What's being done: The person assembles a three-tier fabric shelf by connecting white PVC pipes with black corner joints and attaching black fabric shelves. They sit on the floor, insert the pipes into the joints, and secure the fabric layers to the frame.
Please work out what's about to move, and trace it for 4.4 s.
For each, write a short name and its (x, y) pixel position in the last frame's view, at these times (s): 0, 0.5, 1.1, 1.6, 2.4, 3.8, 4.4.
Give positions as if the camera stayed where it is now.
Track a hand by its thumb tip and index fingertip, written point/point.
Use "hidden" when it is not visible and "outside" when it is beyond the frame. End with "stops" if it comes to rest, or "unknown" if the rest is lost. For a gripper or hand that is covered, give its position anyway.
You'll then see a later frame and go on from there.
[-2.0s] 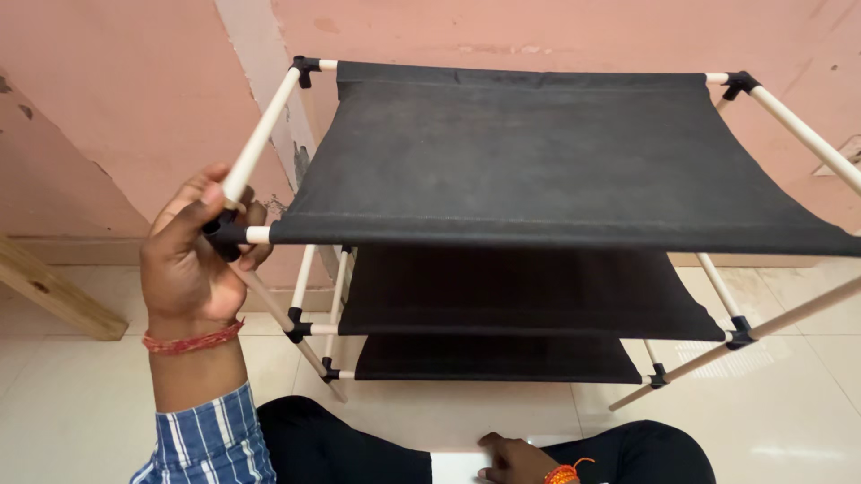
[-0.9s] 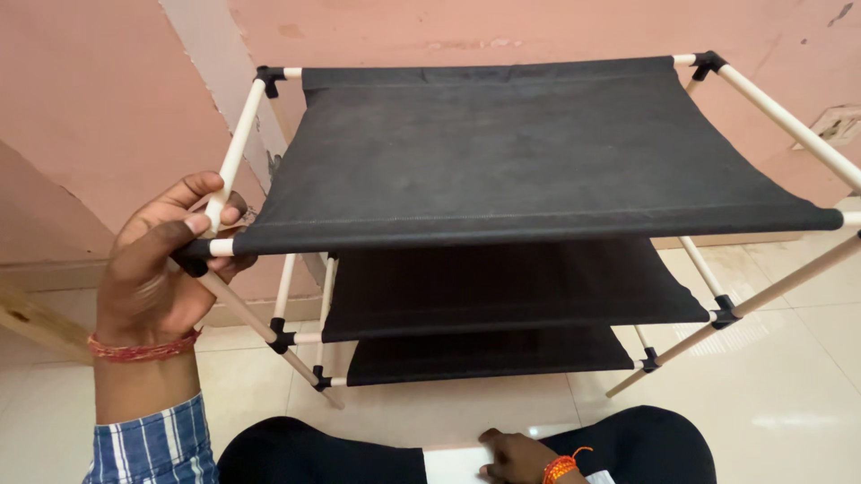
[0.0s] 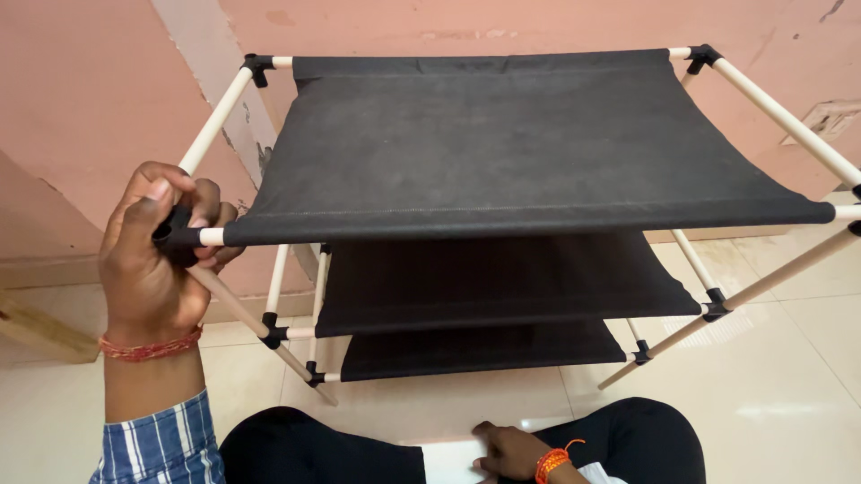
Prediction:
short white PVC pipe: (209, 136) (201, 138) (212, 147) (208, 139) (218, 142) (228, 139) (218, 132)
left hand: (155, 189)/(180, 207) (131, 199)/(180, 170) (170, 204)/(203, 167) (164, 192)/(205, 151) (178, 194)/(217, 166) (188, 196)/(215, 188) (168, 196)/(191, 187)

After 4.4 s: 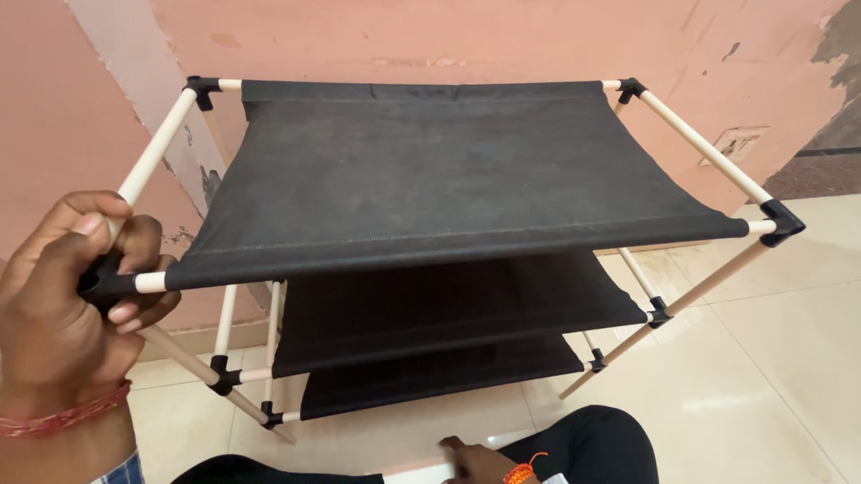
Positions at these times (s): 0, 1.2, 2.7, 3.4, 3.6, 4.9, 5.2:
short white PVC pipe: (151, 160) (153, 160) (167, 178) (132, 173) (147, 149) (145, 156) (150, 149)
three-tier black fabric shelf rack: (433, 229) (433, 229) (433, 229) (428, 219) (404, 238) (395, 222) (402, 220)
left hand: (90, 229)/(119, 220) (109, 259)/(129, 259) (133, 257)/(146, 253) (127, 257)/(128, 251) (135, 237)/(125, 228) (176, 284)/(128, 241) (168, 283)/(120, 245)
right hand: (449, 482)/(446, 446) outside/(446, 442) (552, 482)/(535, 439) (195, 292)/(119, 228) (128, 230)/(30, 189) (146, 237)/(154, 232) (136, 238)/(145, 239)

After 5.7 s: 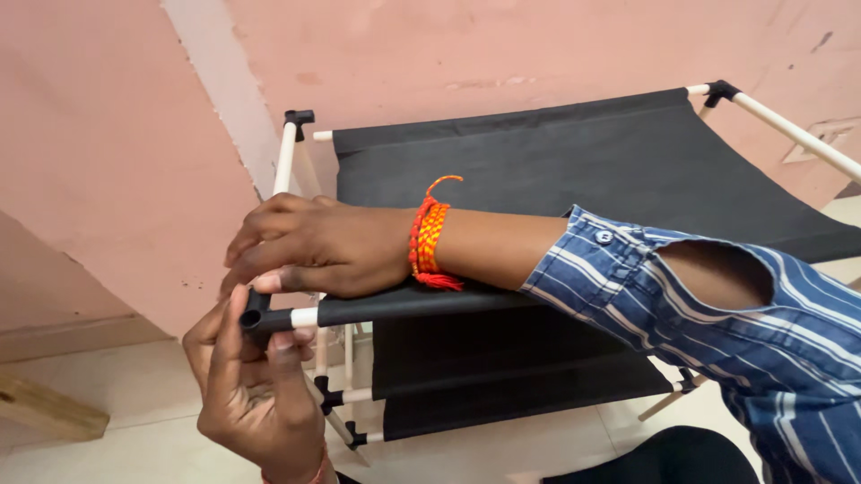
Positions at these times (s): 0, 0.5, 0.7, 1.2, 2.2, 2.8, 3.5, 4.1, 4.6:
left hand: (279, 326)/(244, 290) (278, 329)/(239, 298) (276, 334)/(242, 302) (276, 343)/(243, 304) (279, 340)/(245, 301) (252, 356)/(232, 309) (194, 335)/(229, 312) (211, 312)/(257, 331) (248, 334)/(252, 329)
right hand: (262, 292)/(229, 289) (264, 311)/(207, 291) (265, 315)/(200, 271) (287, 277)/(227, 283) (278, 290)/(229, 278) (279, 289)/(246, 254) (268, 277)/(250, 278) (275, 283)/(243, 282) (259, 284)/(219, 266)

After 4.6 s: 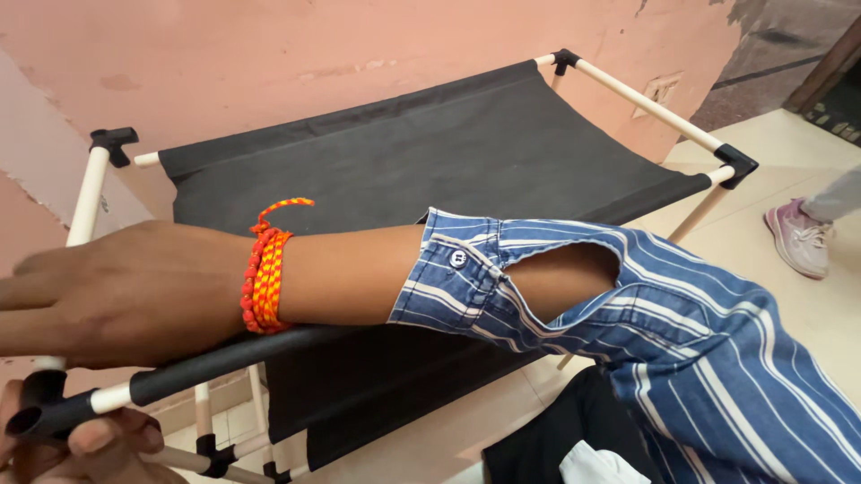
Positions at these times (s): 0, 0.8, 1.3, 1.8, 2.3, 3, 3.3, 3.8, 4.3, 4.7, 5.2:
short white PVC pipe: (77, 242) (78, 247) outside (7, 265) (43, 299) outside (33, 309) stops
three-tier black fabric shelf rack: (404, 262) (408, 261) (345, 267) (326, 260) (312, 279) (316, 276) (339, 275) (393, 282) (414, 274) (399, 260) (392, 275)
left hand: (74, 414)/(88, 403) (87, 404)/(88, 370) (55, 446)/(38, 411) (45, 441)/(36, 363) outside/(72, 420) (12, 479)/(54, 369) (106, 434)/(120, 343) (141, 473)/(194, 368) outside/(192, 444) outside/(239, 462) (86, 476)/(118, 446)
right hand: (59, 355)/outside (48, 325)/outside (53, 355)/(7, 346) (108, 317)/(10, 325) (74, 398)/(103, 356) (86, 362)/(50, 346) (235, 298)/(159, 208) (467, 402)/(479, 332) (481, 384)/(504, 334) (557, 354)/(555, 326) (512, 393)/(490, 366)

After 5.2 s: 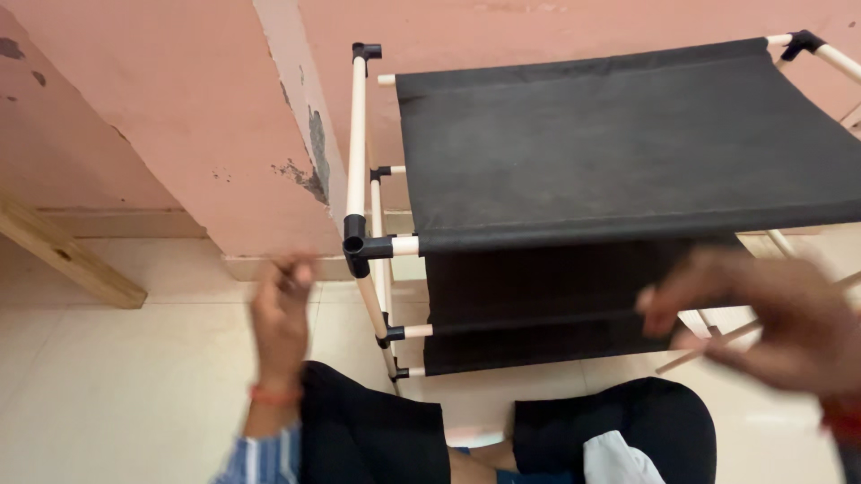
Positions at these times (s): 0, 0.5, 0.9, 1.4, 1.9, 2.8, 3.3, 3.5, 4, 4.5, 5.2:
three-tier black fabric shelf rack: (585, 202) (582, 211) (573, 223) (573, 206) (576, 208) (572, 212) (569, 212) (562, 213) (563, 211) (559, 216) (557, 221)
left hand: (304, 266)/(315, 261) (413, 109)/(427, 59) (411, 81)/(404, 58) (389, 66)/(373, 43) (386, 55)/(366, 44) (389, 54)/(382, 46) (386, 50)/(372, 45) (390, 49)/(369, 39) (384, 51)/(381, 49) (452, 33)/(393, 74) (446, 37)/(400, 67)
right hand: (667, 342)/(652, 312) (622, 72)/(620, 25) (742, 83)/(752, 62) (761, 68)/(770, 66) (765, 72)/(778, 78) (752, 75)/(781, 73) (758, 66)/(778, 67) (757, 72)/(780, 71) (760, 67)/(777, 68) (770, 75)/(784, 74) (770, 78)/(777, 70)

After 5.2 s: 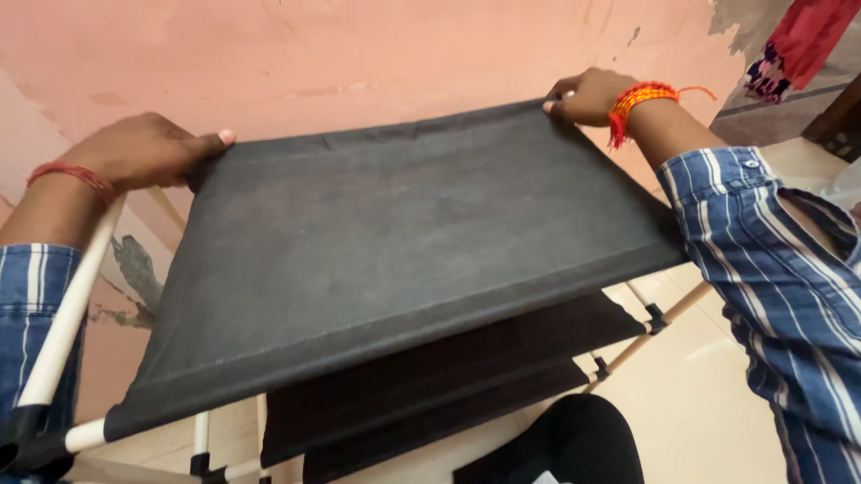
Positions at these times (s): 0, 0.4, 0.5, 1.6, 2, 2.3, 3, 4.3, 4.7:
three-tier black fabric shelf rack: (417, 282) (412, 287) (413, 286) (413, 285) (407, 291) (412, 281) (443, 270) (446, 281) (433, 277)
left hand: (231, 141)/(194, 178) (226, 141)/(191, 177) (226, 143)/(190, 173) (222, 149)/(194, 179) (220, 152)/(197, 173) (220, 145)/(200, 150) (158, 141)/(146, 139) (206, 183)/(201, 178) (190, 166)/(197, 178)
right hand: (548, 109)/(554, 99) (549, 105)/(568, 93) (548, 102)/(582, 96) (548, 107)/(580, 96) (550, 109)/(577, 84) (550, 105)/(545, 52) (178, 184)/(176, 155) (190, 182)/(205, 186) (191, 181)/(194, 163)

